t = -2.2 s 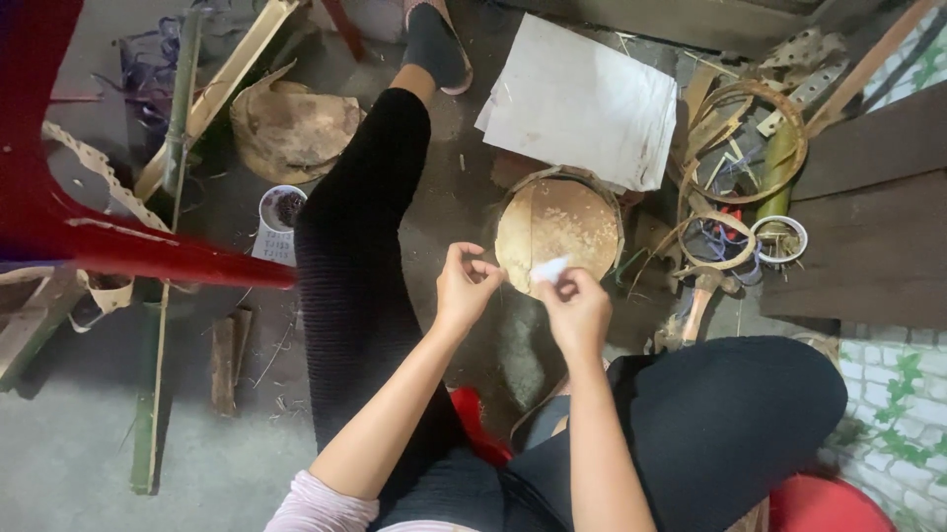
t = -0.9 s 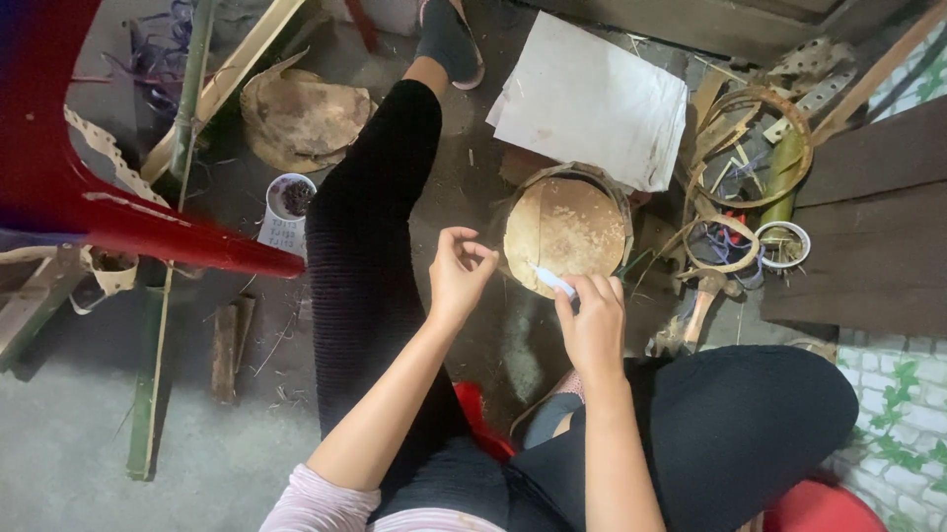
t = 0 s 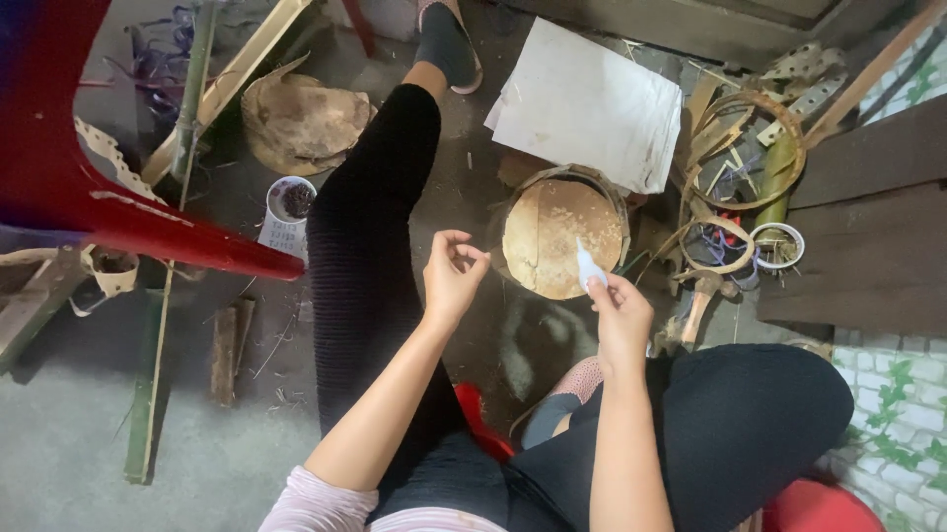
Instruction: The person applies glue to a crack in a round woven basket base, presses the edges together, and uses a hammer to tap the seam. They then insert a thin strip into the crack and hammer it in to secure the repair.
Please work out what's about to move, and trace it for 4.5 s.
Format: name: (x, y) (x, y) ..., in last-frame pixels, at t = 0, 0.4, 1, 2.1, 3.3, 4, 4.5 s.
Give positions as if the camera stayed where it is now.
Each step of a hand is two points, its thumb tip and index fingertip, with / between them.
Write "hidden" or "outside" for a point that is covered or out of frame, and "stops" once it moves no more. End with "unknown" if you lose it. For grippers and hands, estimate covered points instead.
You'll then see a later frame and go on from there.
small white glue bottle: (589, 267) (579, 252) (632, 255) (550, 253) (535, 253) (547, 255) (546, 253)
left hand: (484, 259)/(467, 239) (496, 264)/(479, 243) (501, 265)/(485, 243) (506, 266)/(487, 243) stops
right hand: (589, 283)/(593, 276) (578, 266)/(582, 262) (619, 262)/(624, 253) (542, 271)/(553, 264) (530, 269)/(544, 261) (540, 272)/(555, 264) (537, 270)/(552, 263)

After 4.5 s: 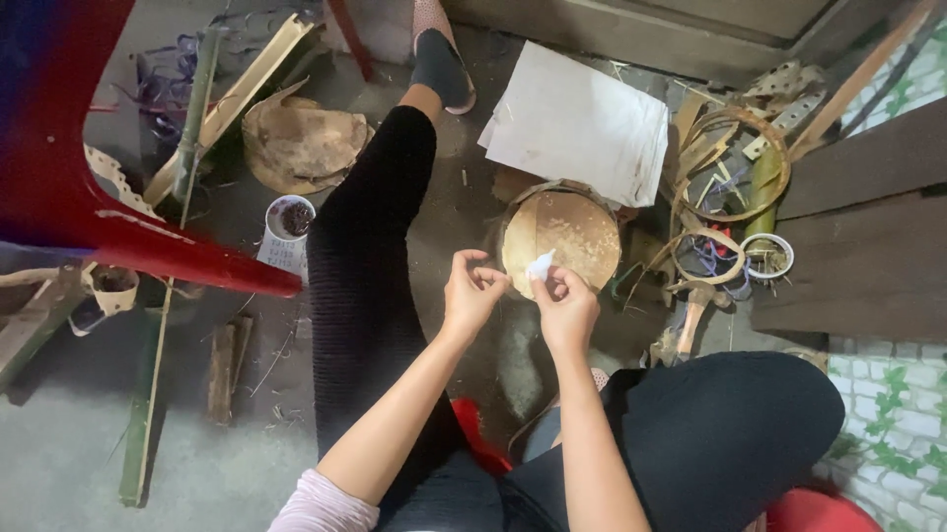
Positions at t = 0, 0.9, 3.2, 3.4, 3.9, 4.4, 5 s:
small white glue bottle: (540, 267) outside (776, 318) stops
round tan cracked basket base disc: (561, 247) (561, 247) (561, 247) (565, 259) (572, 250) (611, 227) (577, 240)
left hand: (506, 281)/(486, 257) (502, 281)/(479, 267) (512, 276)/(504, 273) (515, 283)/(502, 275) (523, 283)/(514, 279) (548, 280)/(536, 274) (558, 274)/(522, 232)
right hand: (533, 284)/(547, 277) outside (798, 410)/(809, 408) (625, 299)/(641, 304) (595, 289)/(604, 290) (636, 290)/(655, 290) (619, 290)/(635, 299)

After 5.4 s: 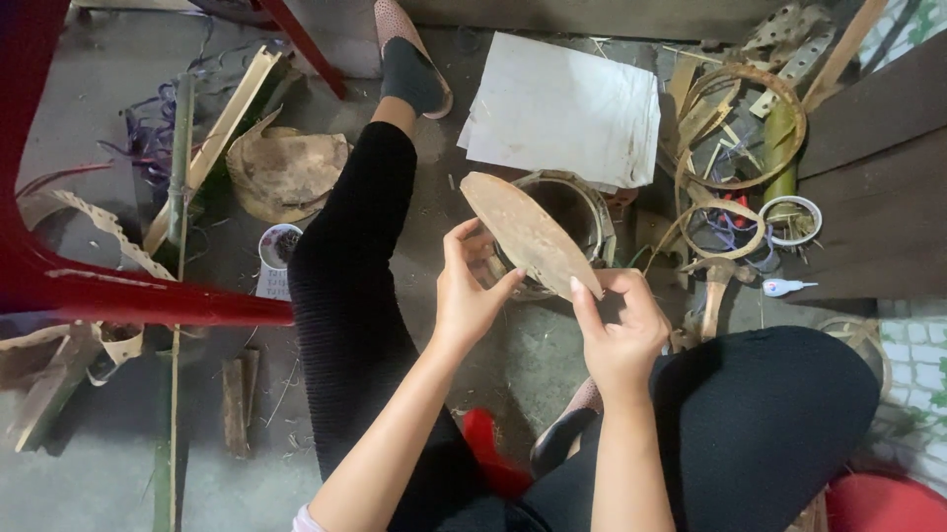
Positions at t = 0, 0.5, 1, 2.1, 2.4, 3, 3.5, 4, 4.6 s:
round tan cracked basket base disc: (531, 236) (523, 237) (517, 242) (556, 228) (553, 228) (557, 226) (563, 222) (549, 237) (545, 234)
left hand: (522, 272)/(472, 219) (523, 273)/(466, 220) (521, 275)/(469, 222) (511, 278)/(485, 232) (513, 279)/(483, 236) (517, 282)/(493, 239) (528, 300)/(495, 242) (495, 257)/(480, 239) (489, 260)/(482, 245)
right hand: (574, 280)/(588, 287) (561, 278)/(577, 287) (553, 283)/(567, 293) (584, 271)/(600, 271) (579, 273)/(597, 275) (586, 275)/(603, 276) (590, 270)/(606, 269) (580, 266)/(591, 265) (579, 272)/(602, 259)

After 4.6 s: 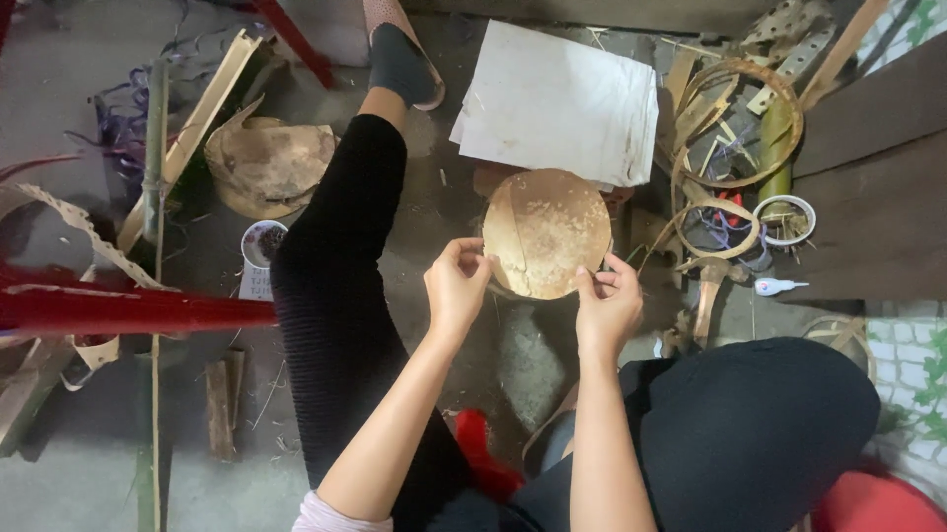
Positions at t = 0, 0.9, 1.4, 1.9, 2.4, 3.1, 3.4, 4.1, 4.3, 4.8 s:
left hand: (489, 262)/(481, 246) (487, 258)/(480, 241) (483, 236)/(483, 220) (478, 223)/(486, 207) (481, 220)/(485, 210) (529, 225)/(527, 198) (586, 246)/(595, 206) (318, 342)/(283, 306) (296, 362)/(293, 350) (280, 227)/(271, 233)
right hand: (580, 274)/(604, 260) (605, 267)/(617, 251) (607, 247)/(613, 234) (603, 252)/(615, 245) (602, 251)/(615, 244) (599, 252)/(618, 235) (591, 253)/(613, 228) (660, 245)/(671, 233) (535, 265)/(532, 246) (822, 378)/(833, 342)

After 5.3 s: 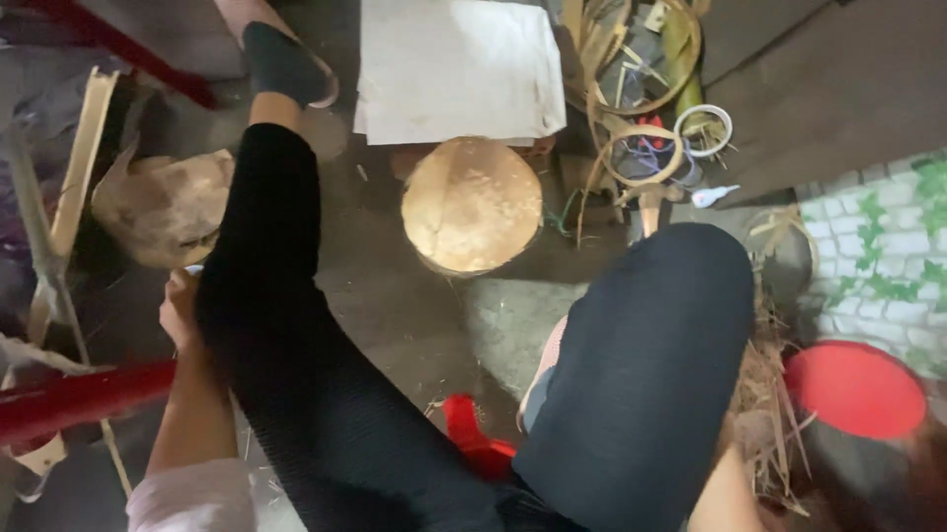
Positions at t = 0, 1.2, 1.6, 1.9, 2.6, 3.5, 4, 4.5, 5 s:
claw hammer with wooden handle: (650, 222) (674, 262) (834, 305) (923, 352) (622, 360) (578, 353) (575, 351) (583, 349) (582, 348)
left hand: (215, 275)/(192, 285) (497, 263)/(496, 254) (513, 258)/(509, 248) (517, 260)/(514, 251) (513, 259)/(515, 250) (508, 261)/(497, 245) stops
right hand: (927, 321)/(907, 314) (676, 271)/(680, 273) (826, 288)/(806, 295) (892, 354)/(867, 344) (599, 360)/(595, 364) (564, 364)/(567, 364) (562, 364)/(570, 364) (568, 359)/(579, 359) (568, 362)/(580, 356)

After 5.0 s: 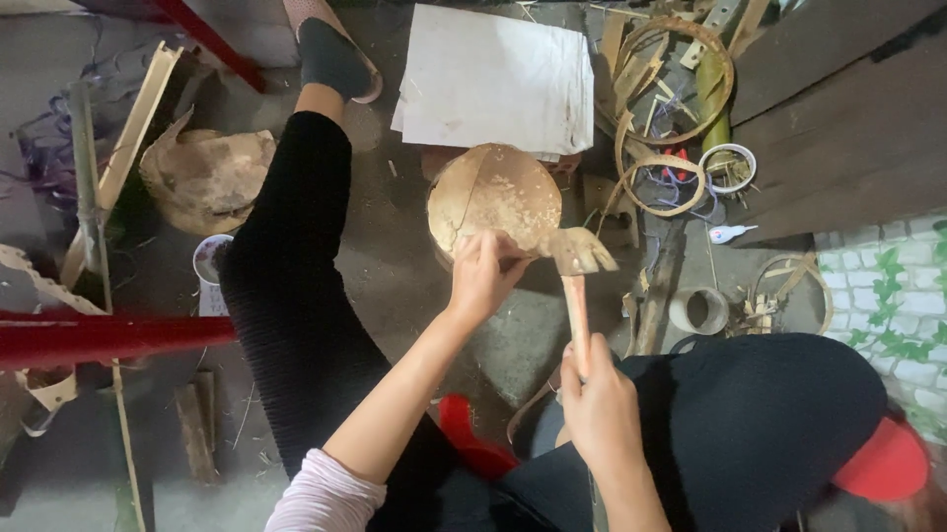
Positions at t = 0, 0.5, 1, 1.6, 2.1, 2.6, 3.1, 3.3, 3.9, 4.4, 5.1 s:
claw hammer with wooden handle: (582, 355) (576, 350) (587, 350) (582, 354) (577, 352) (583, 351) (588, 352) (581, 353) (581, 356) (589, 358) (605, 353)
right hand: (568, 365)/(580, 360) (563, 358)/(576, 352) (572, 355)/(584, 359) (570, 360)/(581, 359) (563, 358)/(574, 353) (569, 360)/(579, 356) (574, 363)/(587, 356) (570, 363)/(583, 357) (568, 367)/(578, 361) (578, 368)/(589, 371) (587, 361)/(593, 350)

